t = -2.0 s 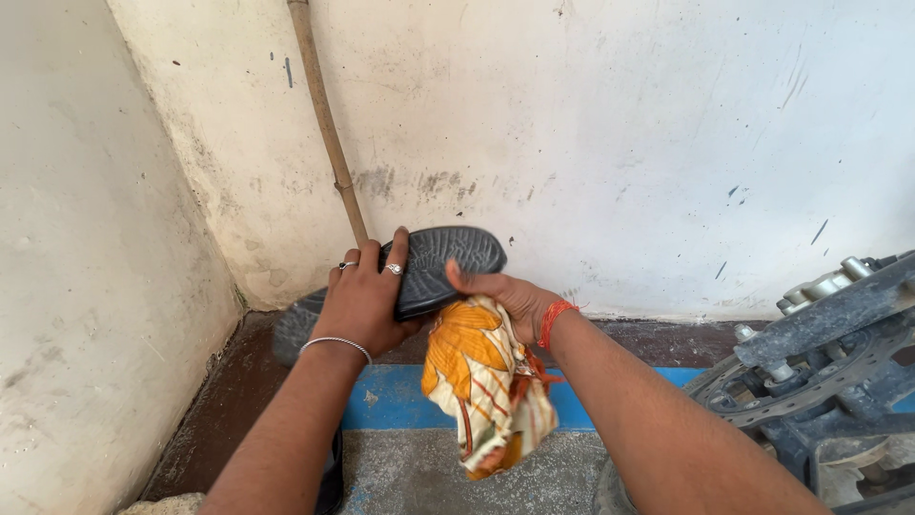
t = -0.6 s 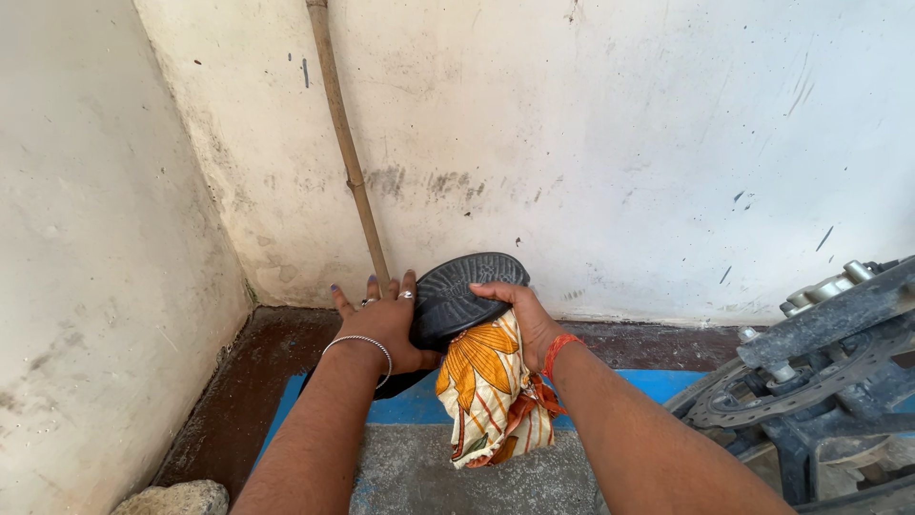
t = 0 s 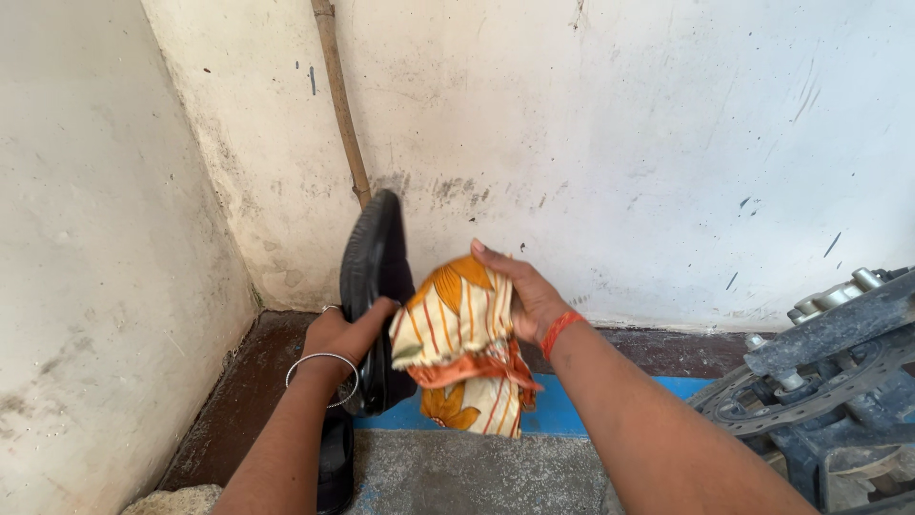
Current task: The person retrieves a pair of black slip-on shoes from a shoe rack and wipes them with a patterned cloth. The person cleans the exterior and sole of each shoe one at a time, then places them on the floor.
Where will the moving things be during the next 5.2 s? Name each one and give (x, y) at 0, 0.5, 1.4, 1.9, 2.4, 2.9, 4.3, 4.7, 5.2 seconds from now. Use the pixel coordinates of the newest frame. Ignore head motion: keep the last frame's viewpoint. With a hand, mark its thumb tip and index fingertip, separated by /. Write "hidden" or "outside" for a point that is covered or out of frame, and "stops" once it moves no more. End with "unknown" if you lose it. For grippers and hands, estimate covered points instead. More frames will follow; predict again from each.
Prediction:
black slip-on shoe: (376, 293) (383, 356) (369, 312) (375, 291) (352, 293) (386, 291) (435, 303) (424, 293) (385, 289)
orange and cream patterned cloth: (463, 343) (417, 227) (363, 284) (436, 266) (407, 297) (411, 292) hidden hidden hidden
left hand: (390, 304)/(352, 329) (365, 303)/(371, 337) (373, 308)/(392, 325) (359, 281)/(377, 303) (338, 268)/(371, 279) (382, 247)/(415, 280) (439, 250)/(425, 302) (427, 249)/(411, 301) (377, 240)/(394, 291)
right hand: (476, 247)/(465, 259) (483, 175)/(476, 171) (360, 383)/(348, 277) (444, 265)/(436, 238) (414, 298)/(415, 298) (415, 301)/(399, 264) (441, 239)/(406, 281) (429, 266)/(413, 297) (401, 334)/(394, 314)

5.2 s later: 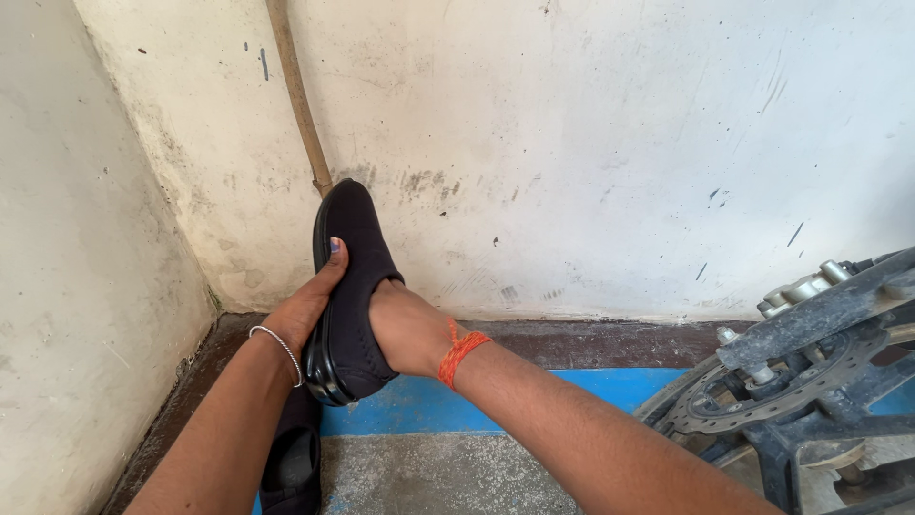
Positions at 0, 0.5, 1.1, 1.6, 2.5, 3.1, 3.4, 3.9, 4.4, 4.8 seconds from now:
black slip-on shoe: (352, 292) (351, 287) (361, 309) (333, 302) (409, 362) (427, 483) stops
black slip-on shoe: (293, 452) (293, 452) (293, 452) (293, 452) (298, 423) (321, 404) (311, 382) (269, 351) (129, 388) (92, 404)
orange and cream patterned cloth: hidden (400, 369) (426, 405) (436, 363) (479, 399) (349, 361) (304, 328) (302, 275) (296, 260) (256, 309)
left hand: (343, 238)/(364, 291) (354, 246)/(350, 289) (423, 342)/(384, 257) (365, 288)/(341, 323) (334, 453)/(303, 463) (319, 405)/(313, 399) (260, 310)/(284, 340) (208, 238)/(305, 271) (157, 242)/(258, 286) (138, 249)/(241, 289)
right hand: (372, 337)/(364, 316) (386, 361)/(373, 360) (441, 391)/(403, 381) (414, 331)/(412, 347) (447, 417)/(456, 396) (338, 354)/(360, 323) (302, 347)/(291, 304) (367, 334)/(283, 321) (335, 306)/(258, 280) (318, 367)/(229, 350)

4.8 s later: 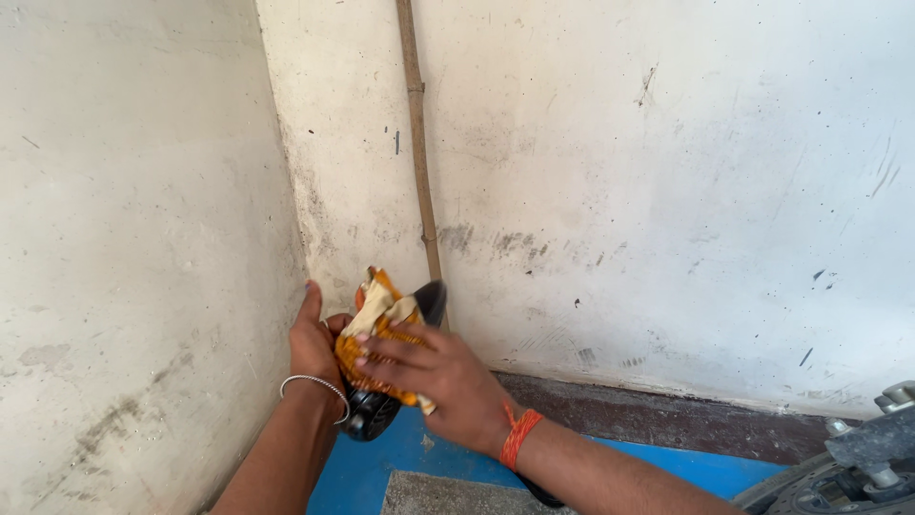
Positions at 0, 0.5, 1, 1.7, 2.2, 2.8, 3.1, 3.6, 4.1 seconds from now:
black slip-on shoe: (389, 365) (406, 363) (428, 348) (446, 341) (434, 307) (427, 332) (429, 314) (436, 305) (468, 281)
orange and cream patterned cloth: (380, 335) (463, 295) (519, 307) (521, 265) (506, 211) (429, 269) (487, 256) (489, 261) (474, 256)
left hand: (304, 280)/(366, 318) (366, 272)/(375, 339) (412, 280)/(397, 329) (415, 272)/(402, 307) (387, 247)/(368, 294) (361, 236)/(395, 296) (380, 237)/(392, 306) (391, 237)/(421, 299) (428, 236)/(460, 242)
right hand: (419, 390)/(360, 364) (488, 343)/(436, 301) (540, 321)/(503, 282) (500, 264)/(521, 257) (493, 265)/(472, 231) (452, 322)/(421, 291) (502, 299)/(464, 269) (516, 314)/(466, 253) (499, 319)/(445, 270)

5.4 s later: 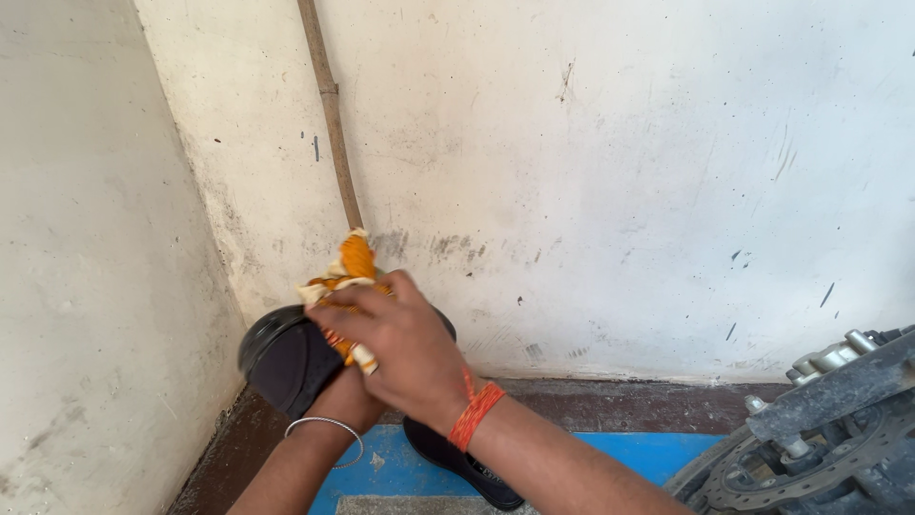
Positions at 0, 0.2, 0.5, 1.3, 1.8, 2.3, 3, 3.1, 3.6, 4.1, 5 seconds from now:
black slip-on shoe: (336, 351) (329, 340) (358, 337) (356, 329) (363, 359) (351, 380) (336, 414) (340, 400) (369, 410) (393, 358) (362, 391)
orange and cream patterned cloth: (347, 293) (360, 286) (429, 305) (459, 368) (452, 421) (416, 328) (419, 355) (433, 349) (380, 335) (440, 323) (379, 338)
left hand: (400, 367)/(400, 336) (385, 359)/(382, 339) (392, 364)/(386, 347) (375, 365)/(380, 363) (354, 285)/(333, 296) (331, 300)/(329, 315) (366, 286)/(395, 352) (381, 285)/(393, 362) (298, 294)/(376, 298) (343, 257)/(415, 316) (340, 270)/(385, 300)
right hand: (371, 355)/(318, 314) (387, 333)/(335, 295) (446, 334)/(407, 300) (444, 390)/(423, 315) (393, 419)/(423, 356) (423, 310)/(415, 275) (396, 320)/(397, 319) (400, 309)/(403, 317) (413, 414)/(363, 349) (435, 303)/(419, 306) (389, 339)/(373, 293)

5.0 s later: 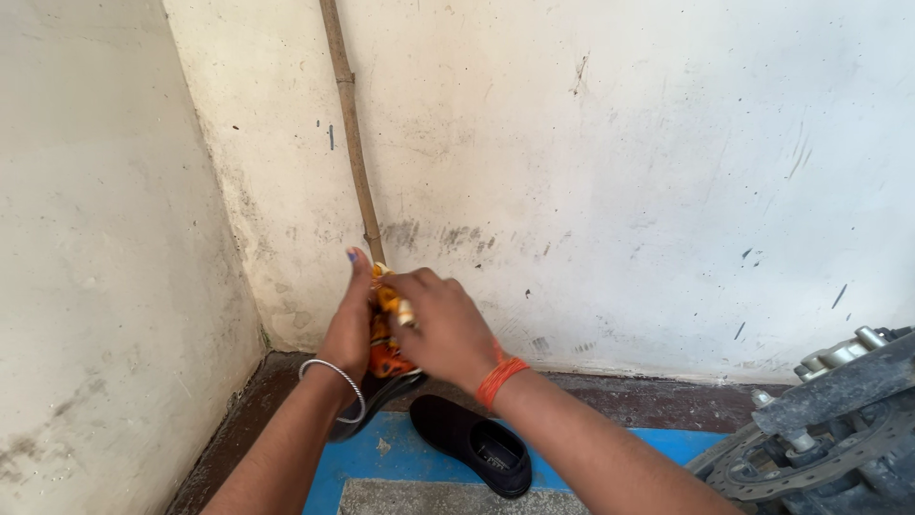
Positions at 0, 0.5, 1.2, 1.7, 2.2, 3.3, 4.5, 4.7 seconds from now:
black slip-on shoe: (372, 375) (379, 368) (377, 351) (420, 355) (383, 303) (403, 277) (422, 285) (413, 308)
orange and cream patterned cloth: (389, 323) (396, 323) (420, 300) (388, 284) (400, 264) (438, 239) (482, 237) (474, 247)
left hand: (353, 255)/(394, 288) (334, 250)/(388, 307) (344, 244)/(372, 275) (347, 260)/(384, 267) (307, 219)/(360, 248) (377, 205)/(388, 222) (432, 258)/(409, 327) (420, 275)/(403, 318)
right hand: (399, 324)/(384, 279) (412, 337)/(386, 287) (427, 289)/(414, 285) (396, 292)/(382, 256) (406, 243)/(393, 224) (438, 239)/(413, 221) (467, 242)/(486, 227) (461, 258)/(481, 235)

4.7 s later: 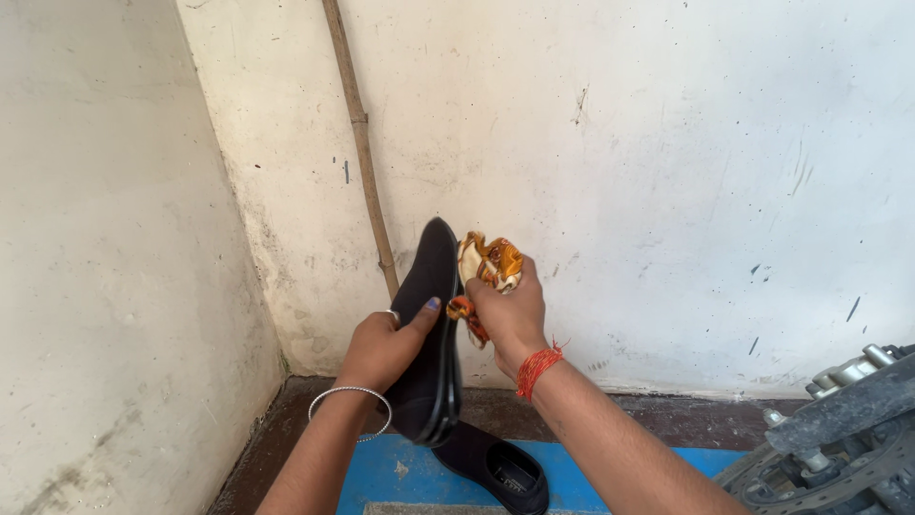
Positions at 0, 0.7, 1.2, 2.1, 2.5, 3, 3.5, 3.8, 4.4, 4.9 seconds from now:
black slip-on shoe: (427, 335) (379, 323) (410, 348) (426, 342) (438, 316) (418, 318) (395, 312) (407, 301) (415, 339) (393, 332)
orange and cream patterned cloth: (485, 275) (381, 319) (467, 264) (513, 284) (538, 275) (504, 267) (406, 283) (486, 241) (401, 284) (478, 310)
left hand: (434, 303)/(418, 345) (339, 298)/(364, 301) (355, 259)/(383, 321) (408, 250)/(387, 323) (433, 254)/(408, 337) (345, 254)/(393, 319) (318, 259)/(400, 284) (428, 274)/(439, 301) (449, 353)/(450, 340) (392, 310)/(382, 328)
right hand: (472, 286)/(492, 263) (396, 391)/(368, 338) (475, 320)/(453, 266) (508, 273)/(503, 258) (510, 278)/(528, 264) (510, 303)/(493, 253) (441, 330)/(390, 290) (510, 287)/(474, 242) (432, 324)/(381, 295) (498, 332)/(457, 293)

